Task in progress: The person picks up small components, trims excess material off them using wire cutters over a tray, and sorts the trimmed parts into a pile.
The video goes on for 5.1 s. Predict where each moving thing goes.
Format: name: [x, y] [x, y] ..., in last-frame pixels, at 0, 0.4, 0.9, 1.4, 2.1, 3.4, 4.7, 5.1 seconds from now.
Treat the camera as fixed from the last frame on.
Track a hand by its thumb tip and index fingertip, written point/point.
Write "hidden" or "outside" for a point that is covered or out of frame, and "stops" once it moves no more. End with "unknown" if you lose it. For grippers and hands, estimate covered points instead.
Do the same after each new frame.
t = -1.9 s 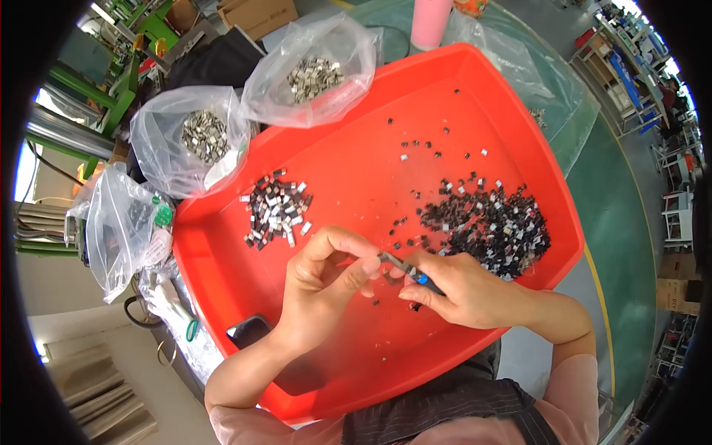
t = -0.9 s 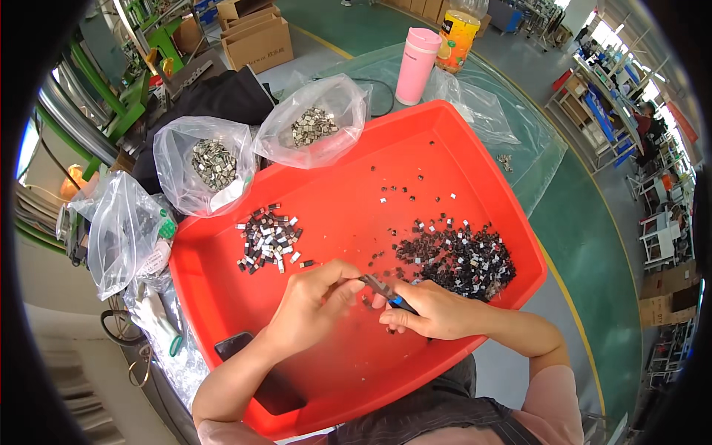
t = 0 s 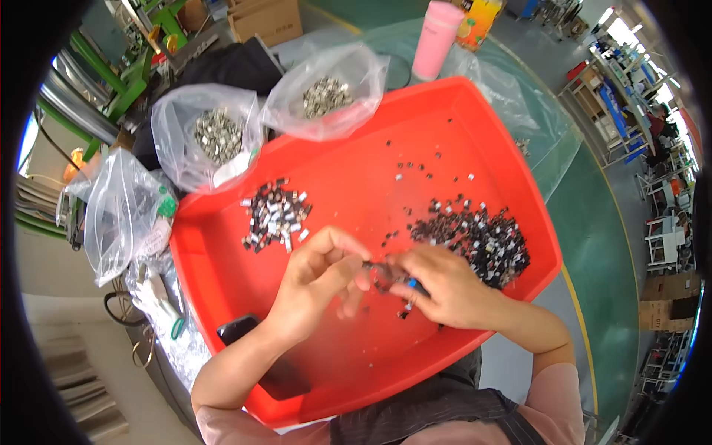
wire cutters with black and blue handles: [405, 280] [414, 275] [413, 284] [411, 291] [409, 293] [400, 293] [406, 292] [406, 303]
small black and metal connector: [367, 265] [371, 272] [373, 277] [372, 286] [373, 290] hidden [373, 288] [372, 290]
left hand: [355, 258]/[361, 253] [356, 263]/[365, 262] [366, 264]/[374, 266] [368, 276]/[379, 264] [370, 275]/[377, 274] [365, 268]/[388, 277] [363, 272]/[383, 263] [364, 269]/[391, 251]
right hand: [396, 292]/[395, 265] [414, 282]/[403, 252] [425, 285]/[401, 257] [419, 283]/[400, 265] [424, 288]/[412, 276] [413, 294]/[404, 281] [424, 288]/[405, 267] [406, 307]/[405, 285]

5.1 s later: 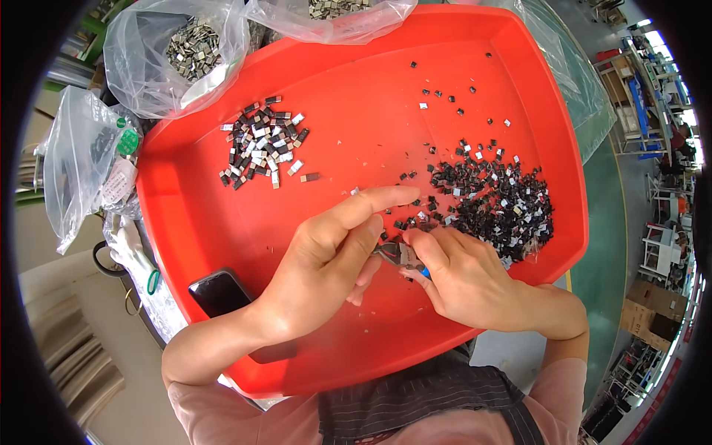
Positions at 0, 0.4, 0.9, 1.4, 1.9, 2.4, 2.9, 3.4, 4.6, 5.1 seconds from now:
wire cutters with black and blue handles: [416, 264] [418, 254] [422, 253] [417, 252] [420, 263] [432, 254] [432, 238] [426, 239] [422, 259] [420, 252]
small black and metal connector: [378, 249] [378, 242] [378, 248] [380, 245] [382, 243] [406, 236] [388, 222] [383, 227] [385, 232] [387, 234]
left hand: [371, 221]/[408, 198] [368, 211]/[400, 201] [373, 218]/[397, 220] [372, 224]/[393, 217] [371, 208]/[406, 204] [393, 240]/[412, 197] [375, 226]/[388, 205] [376, 234]/[385, 207] [376, 235]/[387, 211] [377, 241]/[389, 213]
right hand: [414, 268]/[417, 241] [406, 265]/[416, 240] [439, 244]/[415, 217] [438, 243]/[420, 219] [403, 284]/[412, 258] [413, 288]/[407, 260] [438, 241]/[431, 208] [439, 240]/[436, 214] [413, 277]/[423, 259] [423, 260]/[425, 240]

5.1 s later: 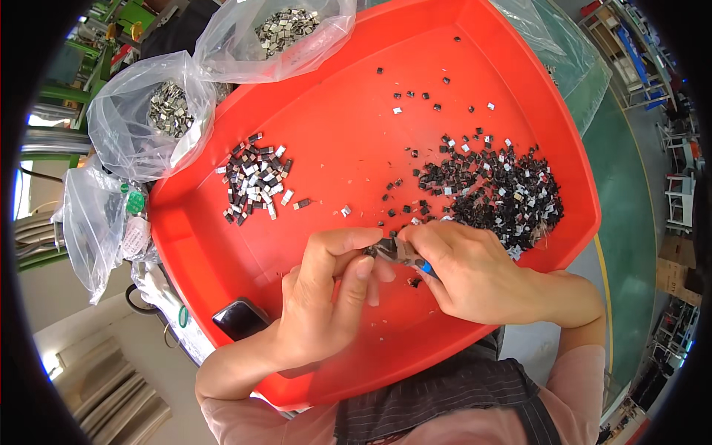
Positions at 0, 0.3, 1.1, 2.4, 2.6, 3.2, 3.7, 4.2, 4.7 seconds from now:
wire cutters with black and blue handles: [416, 259] [426, 261] [425, 267] [424, 279] [417, 275] [421, 272] [422, 274] [419, 271] [420, 293]
small black and metal connector: [370, 250] [365, 253] [372, 247] [374, 267] [371, 259] [378, 256] [379, 259] [375, 256] [383, 287]
left hand: [363, 258]/[369, 230] [356, 262]/[363, 225] [357, 244]/[360, 231] [380, 273]/[361, 261] [372, 266]/[359, 264] [377, 264]/[368, 273] [383, 272]/[364, 264] [374, 255]/[352, 253] [367, 269]/[405, 252]
right hand: [422, 266]/[418, 247] [411, 291]/[404, 278] [418, 299]/[406, 281] [407, 318]/[413, 303] [409, 317]/[405, 291] [405, 311]/[409, 285] [407, 315]/[413, 293] [402, 310]/[415, 304] [403, 315]/[419, 289]

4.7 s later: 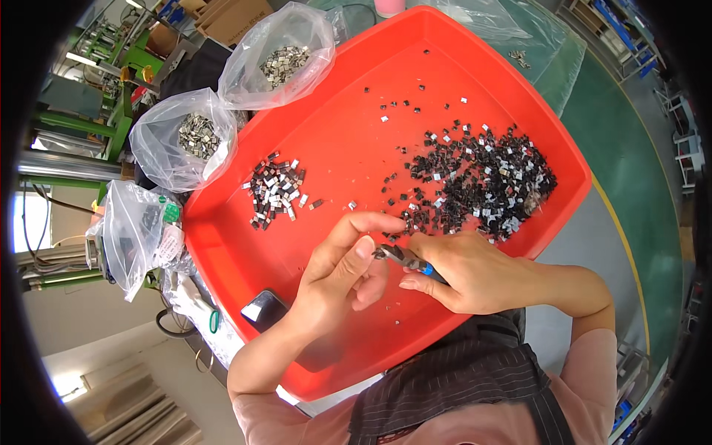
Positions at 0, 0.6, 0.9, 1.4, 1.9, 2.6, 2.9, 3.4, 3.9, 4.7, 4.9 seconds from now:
wire cutters with black and blue handles: [418, 265] [436, 261] [441, 270] [436, 260] [428, 261] [414, 265] [423, 253] [420, 262] [421, 262] [418, 249] [415, 250]
small black and metal connector: [378, 254] [407, 334] [370, 274] [371, 265] [383, 265] [373, 257] [364, 251] [374, 267] [379, 269] [374, 248] [371, 238]
left hand: [361, 236]/[395, 225] [390, 332]/[414, 301] [351, 278]/[376, 256] [362, 275]/[375, 246] [384, 278]/[380, 248] [362, 259]/[376, 240] [351, 252]/[376, 241] [354, 269]/[380, 246] [361, 275]/[387, 248] [361, 251]/[372, 229] [364, 243]/[360, 235]
right hand: [404, 285]/[418, 263] [414, 286]/[421, 284] [419, 300]/[416, 269] [437, 264]/[421, 242] [438, 250]/[427, 234] [412, 275]/[422, 256] [435, 259]/[424, 233] [443, 250]/[423, 231] [441, 247]/[425, 229] [426, 255]/[424, 240] [407, 271]/[419, 259]

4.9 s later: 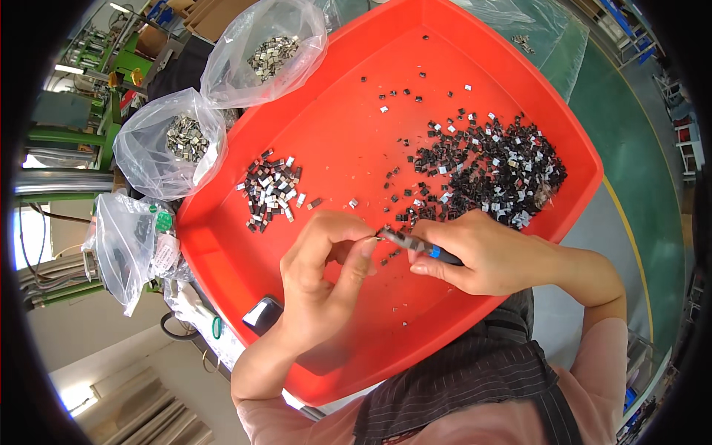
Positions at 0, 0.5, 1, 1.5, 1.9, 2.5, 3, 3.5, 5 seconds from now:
wire cutters with black and blue handles: [425, 248] [427, 261] [420, 205] hidden hidden [562, 208] [503, 213] [481, 175] [413, 201]
small black and metal connector: [377, 237] [378, 241] [330, 214] [387, 234] [370, 173] hidden hidden hidden hidden
left hand: [369, 243]/[365, 235] [366, 244]/[363, 232] [322, 224]/[317, 216] [379, 255]/[365, 227] [353, 185]/[352, 173] [293, 162]/[297, 146] [290, 197]/[287, 183] [290, 199]/[286, 196] [354, 221]/[340, 210]
right hand: [417, 271]/[429, 257] [422, 287]/[425, 290] [407, 216]/[405, 197] unknown

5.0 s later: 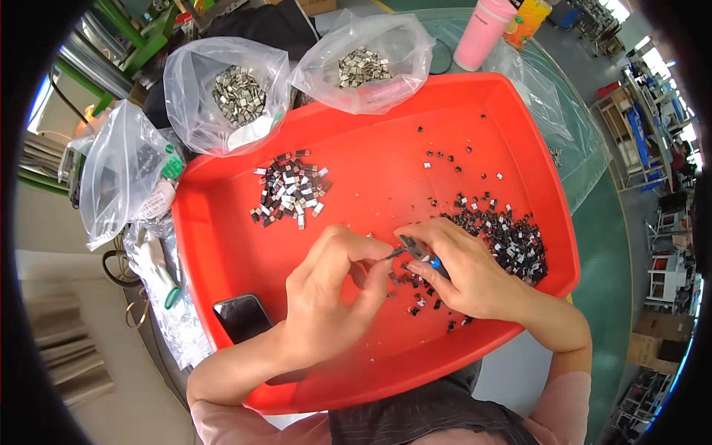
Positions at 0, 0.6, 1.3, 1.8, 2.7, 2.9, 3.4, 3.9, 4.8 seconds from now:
wire cutters with black and blue handles: [428, 259] [430, 266] [431, 268] [423, 269] [419, 278] [421, 278] [428, 291] [427, 289] [422, 279]
small black and metal connector: [396, 253] [406, 253] [406, 250] [400, 249] [395, 253] [398, 254] [395, 266] [392, 277] [389, 268]
left hand: [380, 260]/[381, 248] [394, 263]/[396, 245] [388, 260]/[394, 245] [391, 258]/[388, 250] [384, 257]/[387, 245] [385, 259]/[390, 249] [383, 293]/[396, 286] [389, 284]/[385, 271] [374, 261]/[397, 252]
right hand: [413, 270]/[405, 237] [407, 283]/[406, 246] [406, 282]/[416, 258] [399, 278]/[413, 271] [402, 296]/[404, 280] [404, 299]/[404, 285] [411, 314]/[409, 298] [410, 307]/[416, 285] [419, 292]/[413, 261]

